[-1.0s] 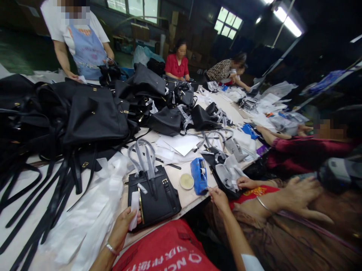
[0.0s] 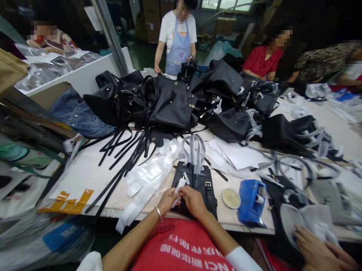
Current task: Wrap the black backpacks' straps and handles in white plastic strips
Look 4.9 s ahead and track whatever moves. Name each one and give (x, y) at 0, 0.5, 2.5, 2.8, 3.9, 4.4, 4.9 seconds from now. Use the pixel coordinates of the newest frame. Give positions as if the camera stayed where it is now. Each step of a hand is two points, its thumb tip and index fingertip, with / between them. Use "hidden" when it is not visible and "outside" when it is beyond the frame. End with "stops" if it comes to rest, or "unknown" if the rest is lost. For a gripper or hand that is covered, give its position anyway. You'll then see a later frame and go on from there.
black backpack with wrapped handles: (195, 190) (196, 187) (208, 166) (204, 187) (202, 185) (206, 186) (207, 187)
white wrapping sheet: hidden hidden hidden hidden (245, 153) (229, 181) (222, 186)
right hand: (183, 193)/(179, 194) (184, 188)/(185, 181) (218, 162)/(216, 162) (209, 191)/(208, 184) (233, 159)/(231, 158) (242, 181)/(239, 175) (227, 185)/(221, 179)

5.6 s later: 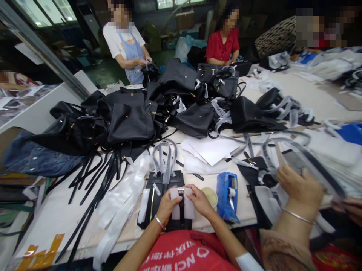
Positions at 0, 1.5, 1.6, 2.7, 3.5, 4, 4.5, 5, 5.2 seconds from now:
left hand: (182, 197)/(178, 186) (182, 195)/(187, 195) (183, 195)/(188, 196) (185, 192)/(187, 192) (189, 198)/(191, 201) (191, 202)/(193, 196) (189, 201)/(187, 199) stops
right hand: (188, 195)/(185, 189) (191, 193)/(188, 190) (187, 196)/(185, 192) (187, 191)/(189, 196) (190, 192)/(193, 197) (192, 194)/(194, 196) (232, 203)/(229, 202) (238, 216)/(237, 221) (239, 223)/(238, 229)

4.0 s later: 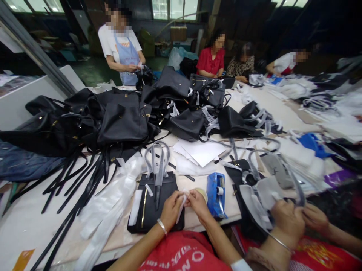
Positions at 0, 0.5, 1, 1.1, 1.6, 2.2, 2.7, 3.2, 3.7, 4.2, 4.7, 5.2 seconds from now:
white wrapping sheet: (182, 203) (178, 207) (177, 206) (177, 206) (176, 207) (174, 208) (173, 204) (176, 202) (178, 205) (175, 204) (173, 204) (180, 202)
left hand: (185, 199)/(186, 194) (183, 199)/(180, 198) (182, 198)/(179, 197) (182, 198)/(178, 197) (182, 198)/(178, 197) (181, 199)/(177, 199) (177, 195)/(176, 197) (182, 195)/(179, 185) (177, 202)/(182, 205) (174, 205)/(179, 208) (177, 204)/(176, 208) (182, 206)/(179, 209)
right hand: (185, 192)/(186, 195) (220, 199)/(218, 198) (225, 210)/(224, 216) (226, 216)/(226, 222) unknown

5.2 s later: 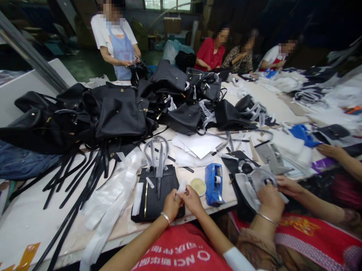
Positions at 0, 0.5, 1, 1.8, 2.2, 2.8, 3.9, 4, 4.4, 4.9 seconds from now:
black backpack with wrapped handles: (158, 193) (159, 193) (159, 195) (158, 196) (157, 196) (157, 192) (157, 190) (156, 191) (153, 195) (150, 193)
white wrapping sheet: (181, 190) (181, 194) (180, 194) (179, 196) (179, 194) (177, 194) (172, 191) (172, 191) (172, 196) (169, 192)
left hand: (183, 194)/(180, 197) (184, 197)/(183, 199) (184, 198)/(182, 200) (183, 198)/(181, 201) (182, 198)/(180, 199) (180, 195)/(177, 196) (173, 189)/(177, 193) (173, 190)/(176, 193) (174, 192)/(176, 198) (168, 198)/(168, 200)
right hand: (180, 193)/(182, 192) (183, 193)/(185, 194) (221, 194)/(222, 200) (223, 210)/(222, 212) (184, 198)/(180, 200) (184, 194)/(179, 184) unknown

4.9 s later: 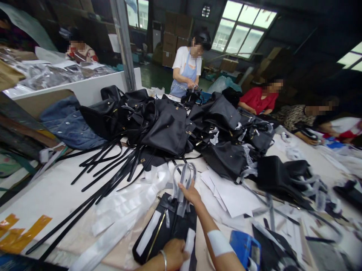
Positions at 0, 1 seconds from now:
right hand: (180, 184)/(193, 180) (178, 186)/(185, 174)

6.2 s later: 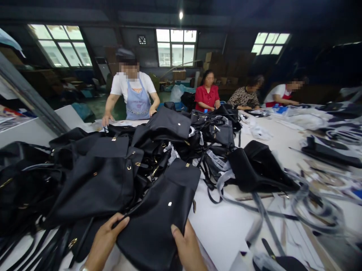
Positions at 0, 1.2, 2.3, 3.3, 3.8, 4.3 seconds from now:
black backpack with gold zipper: (158, 218) outside outside outside outside outside

